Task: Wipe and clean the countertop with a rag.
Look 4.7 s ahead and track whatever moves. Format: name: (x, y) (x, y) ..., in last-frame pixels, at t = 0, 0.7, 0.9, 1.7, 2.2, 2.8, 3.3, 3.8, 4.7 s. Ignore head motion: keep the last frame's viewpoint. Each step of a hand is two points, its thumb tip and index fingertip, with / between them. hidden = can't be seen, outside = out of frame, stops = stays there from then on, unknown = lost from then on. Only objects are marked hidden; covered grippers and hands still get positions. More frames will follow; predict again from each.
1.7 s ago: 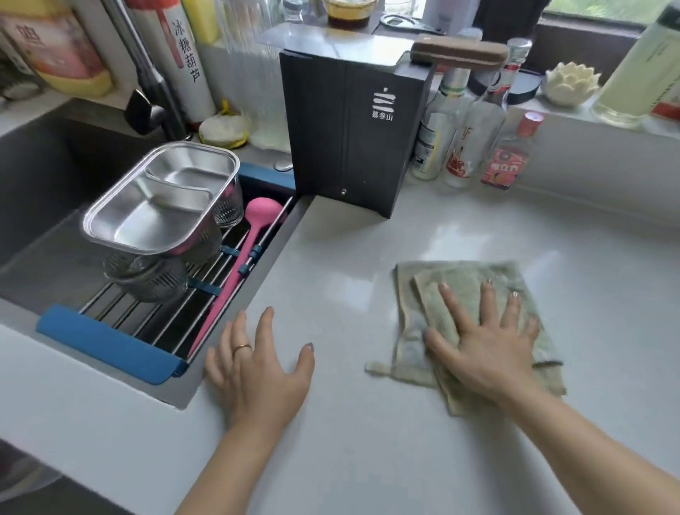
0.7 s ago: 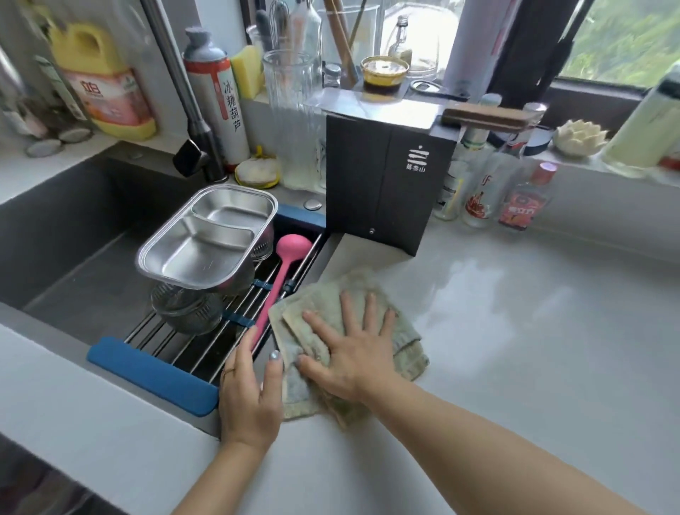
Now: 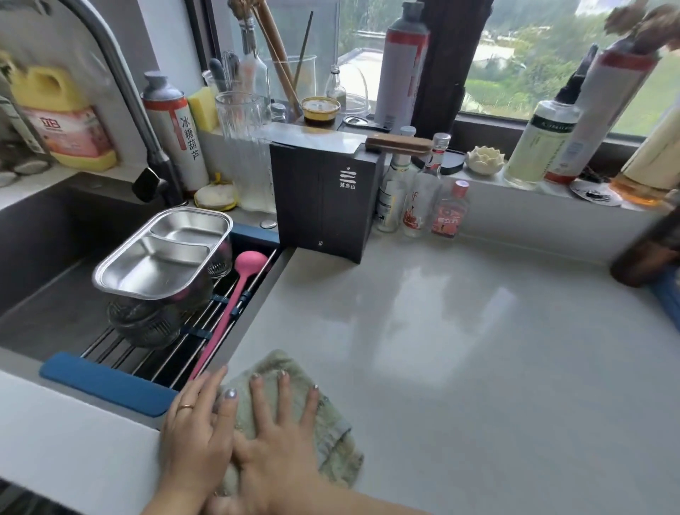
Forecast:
pale green rag: (287, 425) outside outside outside outside (594, 355) (446, 393) (399, 319) (292, 440)
left hand: (233, 395)/(231, 365) outside/(508, 509) outside outside outside/(452, 468) (389, 444)/(367, 428) (369, 366)/(354, 336) (285, 376)/(270, 347) (137, 452)/(144, 405)
right hand: (208, 476)/(208, 394) outside outside outside outside/(564, 481) (559, 325)/(583, 313) (404, 384)/(413, 333) (349, 307)/(366, 274) (227, 446)/(240, 381)

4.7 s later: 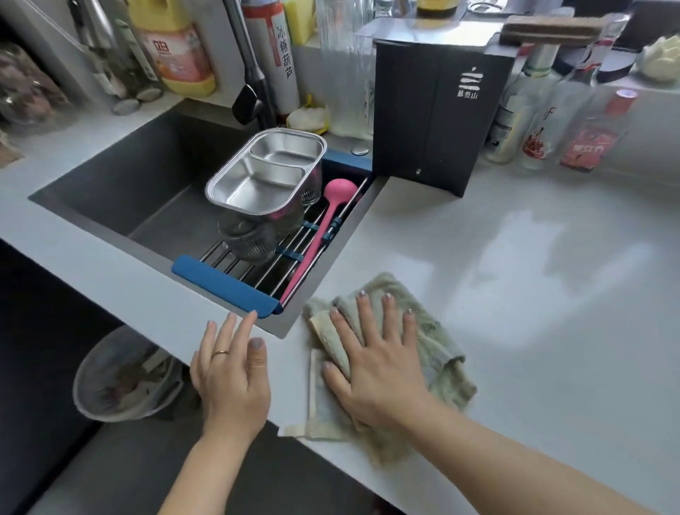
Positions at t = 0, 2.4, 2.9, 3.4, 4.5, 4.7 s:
pale green rag: (382, 361) hidden hidden outside (429, 420) (452, 353)

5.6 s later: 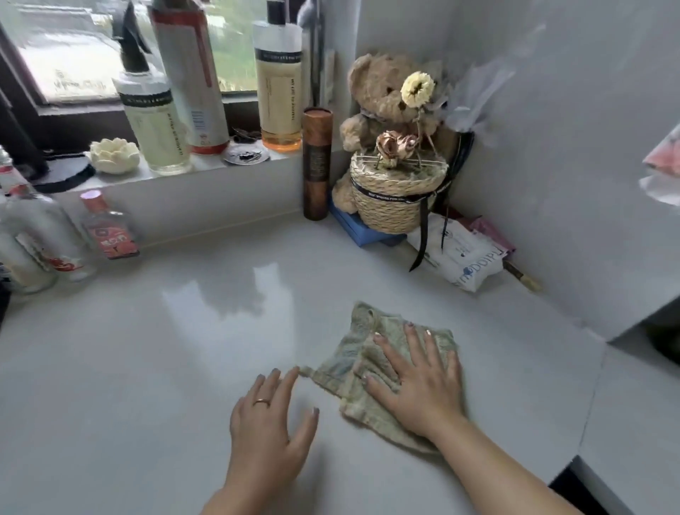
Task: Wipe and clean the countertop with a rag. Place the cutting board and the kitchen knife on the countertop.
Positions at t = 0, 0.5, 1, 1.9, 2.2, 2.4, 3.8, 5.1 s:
pale green rag: (388, 374) (499, 346) (491, 346) stops
left hand: (313, 406)/(295, 356) (385, 374)/(362, 329) (296, 483)/(300, 426) unknown
right hand: (367, 377)/(382, 327) (468, 335)/(491, 300) outside/(443, 474) unknown

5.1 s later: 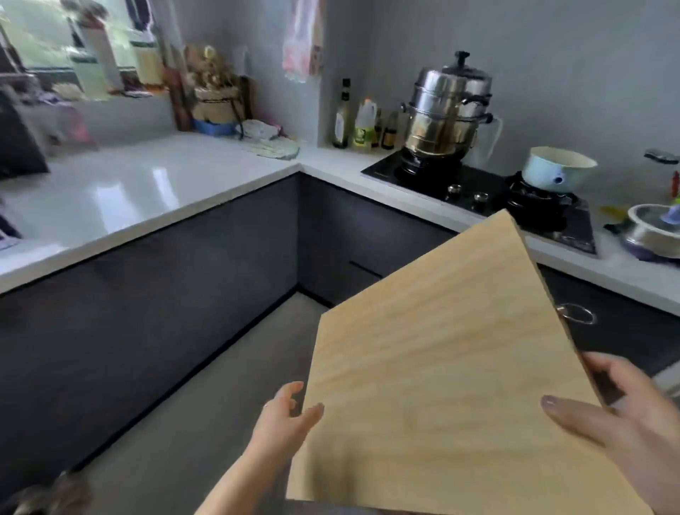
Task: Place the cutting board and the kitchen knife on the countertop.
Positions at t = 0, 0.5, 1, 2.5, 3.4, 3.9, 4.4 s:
wooden cutting board: (457, 388) (288, 253) (217, 196) hidden (157, 203) (137, 189) (137, 189)

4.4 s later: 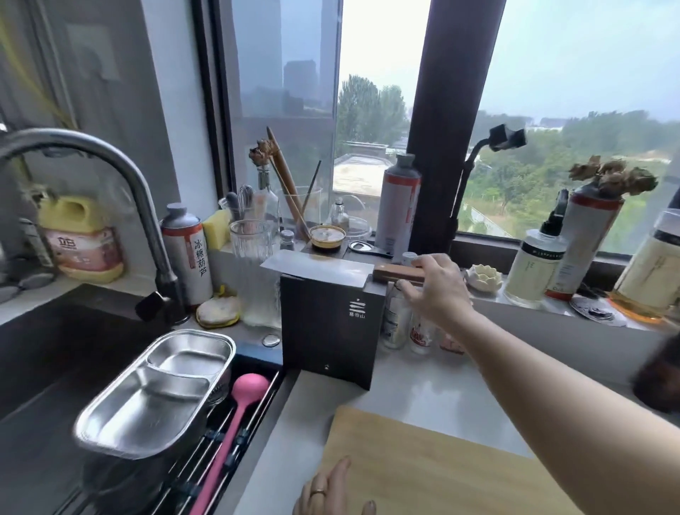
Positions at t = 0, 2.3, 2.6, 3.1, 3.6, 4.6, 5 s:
cleaver with wooden handle: (348, 272) outside outside outside hidden hidden hidden
right hand: (399, 278)/(411, 260) outside outside outside outside outside outside

